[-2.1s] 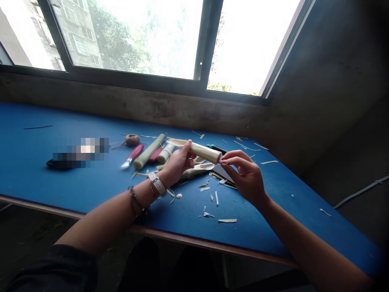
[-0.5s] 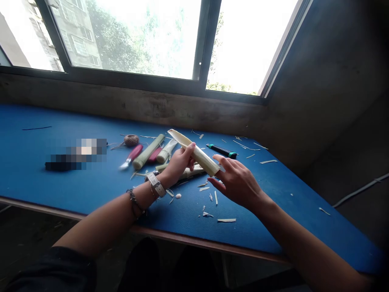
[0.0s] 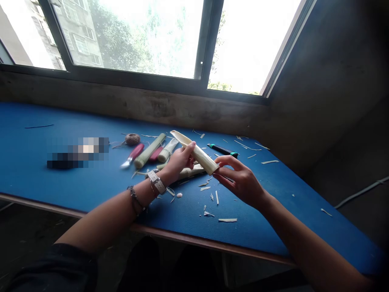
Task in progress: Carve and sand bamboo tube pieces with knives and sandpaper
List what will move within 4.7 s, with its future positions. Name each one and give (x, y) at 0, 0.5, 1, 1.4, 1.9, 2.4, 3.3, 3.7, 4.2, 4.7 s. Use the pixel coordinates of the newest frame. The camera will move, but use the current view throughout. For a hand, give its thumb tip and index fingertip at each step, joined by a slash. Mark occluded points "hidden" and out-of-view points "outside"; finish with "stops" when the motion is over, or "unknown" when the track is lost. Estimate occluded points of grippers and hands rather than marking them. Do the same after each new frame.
left hand: (196, 142)/(196, 154) (194, 140)/(194, 150) (189, 136)/(191, 145) (194, 141)/(194, 151) (196, 142)/(196, 153) (193, 142)/(194, 152) (195, 142)/(194, 154) (195, 143)/(195, 154) (196, 143)/(195, 155) (193, 143)/(197, 150)
right hand: (215, 176)/(211, 175) (220, 172)/(217, 172) (219, 175)/(212, 173) (216, 175)/(212, 167) (220, 172)/(218, 174) (225, 171)/(223, 173) (220, 170)/(216, 166) (219, 171)/(216, 171) (219, 173)/(216, 174) (227, 169)/(226, 171)

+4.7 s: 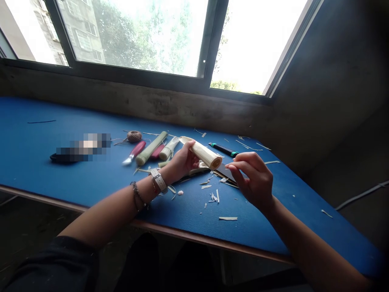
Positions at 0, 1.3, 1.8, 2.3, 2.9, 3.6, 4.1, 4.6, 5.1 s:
pale bamboo tube with slanted cut end: (201, 152) (200, 152) (205, 152) (196, 143) (196, 147) (203, 150) (203, 149) (201, 148) (198, 146)
left hand: (196, 141)/(199, 148) (198, 140)/(198, 151) (200, 140)/(203, 151) (188, 131)/(196, 140) (188, 129)/(199, 142) (196, 137)/(202, 148) (197, 139)/(202, 150) (195, 136)/(199, 150) (191, 133)/(194, 146)
right hand: (229, 168)/(228, 170) (220, 171)/(218, 172) (226, 171)/(225, 173) (236, 165)/(234, 168) (223, 169)/(230, 177) (220, 175)/(217, 166) (217, 174)/(211, 168) (220, 175)/(221, 173) (234, 161)/(226, 162)

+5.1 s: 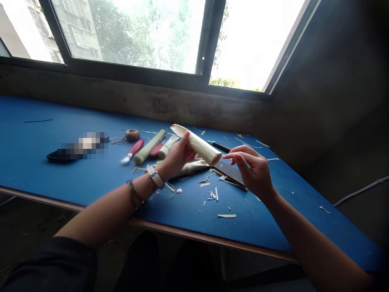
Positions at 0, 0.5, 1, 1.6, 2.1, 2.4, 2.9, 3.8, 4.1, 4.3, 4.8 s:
pale bamboo tube with slanted cut end: (196, 144) (195, 146) (203, 152) (196, 146) (201, 151) (200, 150) (200, 150) (203, 152) (212, 157) (209, 156) (199, 148)
left hand: (189, 130)/(193, 144) (191, 132)/(193, 149) (203, 139)/(202, 157) (197, 134)/(195, 151) (200, 138)/(202, 154) (198, 137)/(200, 154) (198, 138)/(203, 153) (204, 143)/(207, 153) (209, 143)/(213, 158) (207, 142)/(213, 157) (199, 136)/(203, 148)
right hand: (233, 158)/(225, 159) (222, 168)/(216, 159) (218, 169)/(213, 155) (221, 167)/(214, 160) (218, 168)/(211, 155) (222, 167)/(219, 168) (222, 169)/(223, 172) (220, 165)/(219, 153) (226, 167)/(224, 158) (225, 168)/(222, 162) (225, 168)/(223, 170)

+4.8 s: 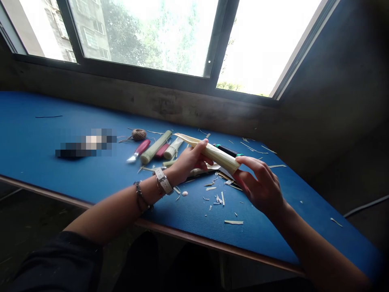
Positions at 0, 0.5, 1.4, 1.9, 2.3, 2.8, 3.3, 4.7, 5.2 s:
pale bamboo tube with slanted cut end: (208, 151) (207, 148) (205, 147) (210, 150) (212, 152) (219, 158) (219, 157) (236, 147) (242, 158)
left hand: (208, 139)/(212, 151) (210, 139)/(214, 149) (209, 141)/(213, 149) (220, 150)/(219, 152) (222, 155)/(220, 155) (228, 161)/(224, 161) (218, 155)/(220, 156) (208, 148)/(211, 151) (223, 156)/(229, 190)
right hand: (234, 172)/(233, 175) (230, 168)/(225, 154) (232, 167)/(223, 159) (247, 159)/(242, 156) (244, 166)/(234, 160) (234, 174)/(236, 169) (243, 173)/(229, 159) (281, 141)/(263, 134) (265, 144)/(262, 149)

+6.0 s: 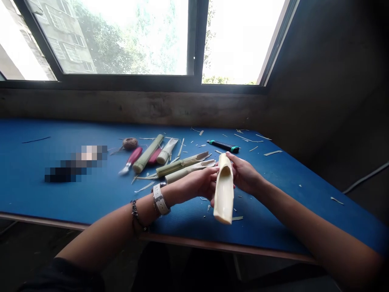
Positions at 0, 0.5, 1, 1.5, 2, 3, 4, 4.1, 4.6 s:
pale bamboo tube with slanted cut end: (224, 187) (212, 185) (203, 176) (220, 154) (199, 145) (207, 150) (192, 140) (193, 141) (205, 159)
left hand: (220, 167)/(236, 183) (217, 179)/(229, 190) (207, 168)/(201, 174) (202, 159)/(200, 163) (194, 139)/(198, 148) (196, 141)/(198, 150) (180, 134)/(179, 142) (181, 135)/(180, 142) (192, 149)/(194, 154)
right hand: (225, 153)/(223, 158) (228, 150)/(225, 156) (224, 153)/(224, 159) (243, 141)/(237, 144) (236, 149)/(225, 146) (230, 166)/(223, 161) (241, 158)/(229, 146) (241, 160)/(231, 145) (233, 182)/(237, 163)

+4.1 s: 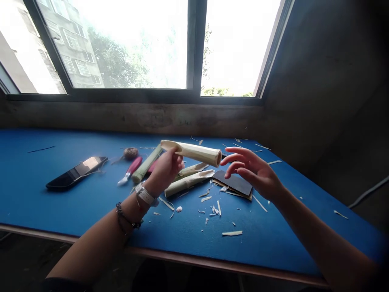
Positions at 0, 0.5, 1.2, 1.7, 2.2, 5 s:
pale bamboo tube with slanted cut end: (191, 152) (203, 170) (202, 170) (201, 163) (204, 163) (189, 169)
left hand: (180, 146)/(178, 154) (191, 159)/(192, 165) (189, 156)/(188, 165) (185, 151)/(187, 162) (187, 152)/(191, 160) (184, 156)/(182, 163)
right hand: (236, 172)/(227, 157) (228, 195)/(229, 177) (212, 193)/(210, 183) (218, 185)/(212, 183) (224, 177)/(218, 170) (212, 198)/(200, 188)

